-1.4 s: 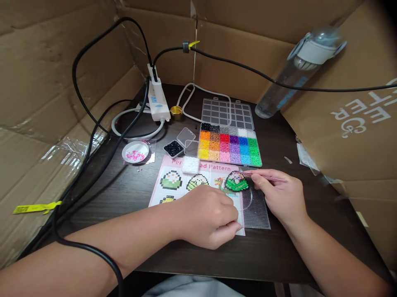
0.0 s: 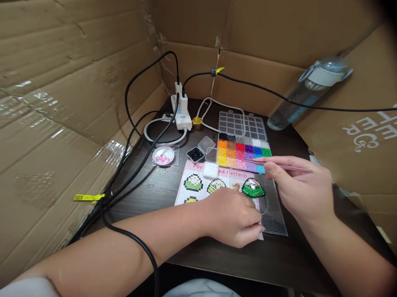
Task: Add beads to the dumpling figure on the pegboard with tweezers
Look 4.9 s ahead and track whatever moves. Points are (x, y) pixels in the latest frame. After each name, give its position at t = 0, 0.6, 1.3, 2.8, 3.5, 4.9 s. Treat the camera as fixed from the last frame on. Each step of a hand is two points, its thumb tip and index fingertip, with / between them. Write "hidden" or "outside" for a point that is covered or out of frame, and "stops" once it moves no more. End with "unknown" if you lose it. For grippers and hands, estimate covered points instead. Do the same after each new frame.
pink tweezers: (279, 165) (237, 171) (236, 171) (236, 172) (284, 167) (280, 183)
right hand: (261, 163)/(259, 162) (228, 171)/(225, 170) (227, 171)/(226, 171) (225, 171)/(224, 171) (263, 161)/(261, 161) (267, 180)/(262, 178)

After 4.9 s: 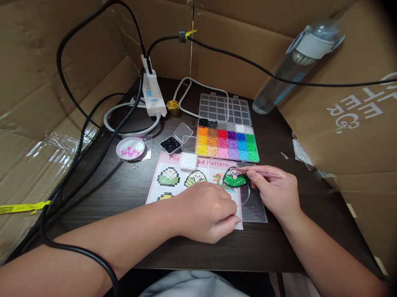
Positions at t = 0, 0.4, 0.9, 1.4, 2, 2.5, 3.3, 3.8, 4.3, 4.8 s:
pink tweezers: (259, 172) (260, 172) (259, 172) (261, 170) (259, 163) (274, 165) (261, 174) (259, 173) (258, 174) (260, 170)
left hand: (238, 218)/(226, 223) (238, 219)/(223, 222) (238, 220)/(225, 223) (237, 221)/(227, 224) (239, 228)/(226, 229) (238, 235)/(223, 234) (241, 232)/(228, 233) stops
right hand: (246, 170)/(242, 169) (249, 169)/(243, 168) (247, 170)/(243, 169) (251, 168)/(247, 167) (270, 162)/(264, 161) (281, 161)/(284, 165) (251, 171)/(247, 172) (247, 170)/(244, 169) (246, 170)/(243, 171) (255, 166)/(252, 164)

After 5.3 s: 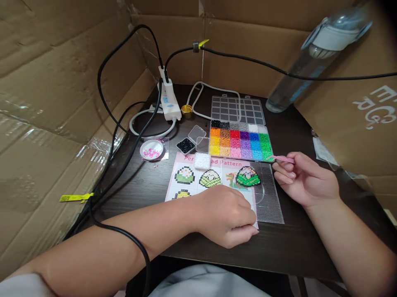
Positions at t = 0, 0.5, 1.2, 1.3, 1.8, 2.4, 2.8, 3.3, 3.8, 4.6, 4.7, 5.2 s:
pink tweezers: (281, 158) (292, 156) (288, 148) (287, 148) (286, 143) (228, 153) (224, 156) (225, 156) (241, 146) (271, 170) stops
left hand: (256, 232)/(241, 229) (263, 244)/(244, 240) (272, 266)/(265, 250) (269, 268)/(263, 250) (270, 272)/(266, 251) (274, 250)/(268, 244) (271, 250)/(267, 244) (271, 249)/(268, 244) (272, 253)/(264, 244) (269, 247)/(258, 237) (268, 247)/(258, 238) (265, 245)/(256, 238)
right hand: (294, 157)/(291, 158) (300, 153)/(306, 153) (296, 148)/(296, 145) (294, 147)/(294, 144) (277, 144)/(272, 140) (218, 156)/(215, 155) (215, 158)/(212, 158) (215, 158)/(213, 158) (232, 146)/(232, 145) (261, 170)/(256, 170) stops

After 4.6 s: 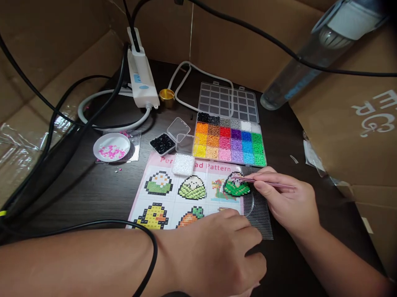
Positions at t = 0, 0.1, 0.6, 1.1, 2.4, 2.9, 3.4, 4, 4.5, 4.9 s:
pink tweezers: (265, 182) (266, 182) (265, 182) (265, 182) (215, 169) stops
left hand: (260, 284)/(247, 267) (259, 282)/(246, 267) (254, 279)/(244, 267) (254, 280)/(245, 268) (261, 290)/(255, 265) stops
right hand: (254, 181)/(248, 181) (254, 181)/(248, 181) (253, 180)/(247, 180) (254, 181)/(249, 180) (204, 168)/(199, 167) (205, 172)/(201, 172) stops

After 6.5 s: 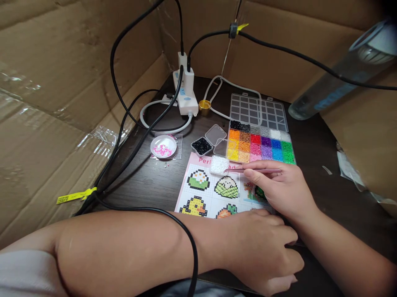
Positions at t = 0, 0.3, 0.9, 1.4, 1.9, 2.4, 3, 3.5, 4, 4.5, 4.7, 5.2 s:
pink tweezers: (252, 170) (252, 170) (309, 174) (303, 185) (302, 186) (312, 178) (251, 170) stops
left hand: (299, 284)/(286, 265) (299, 283)/(286, 264) (296, 279)/(285, 261) (298, 279)/(283, 261) (297, 278)/(283, 261) (298, 281)/(285, 263) (299, 280)/(282, 260) (299, 278)/(279, 259) (299, 278)/(280, 258) stops
right hand: (243, 170)/(240, 170) (243, 170)/(240, 171) (289, 173)/(287, 168) (289, 182)/(285, 180) (287, 182)/(282, 180) (298, 176)/(296, 171) (239, 171)/(234, 168) stops

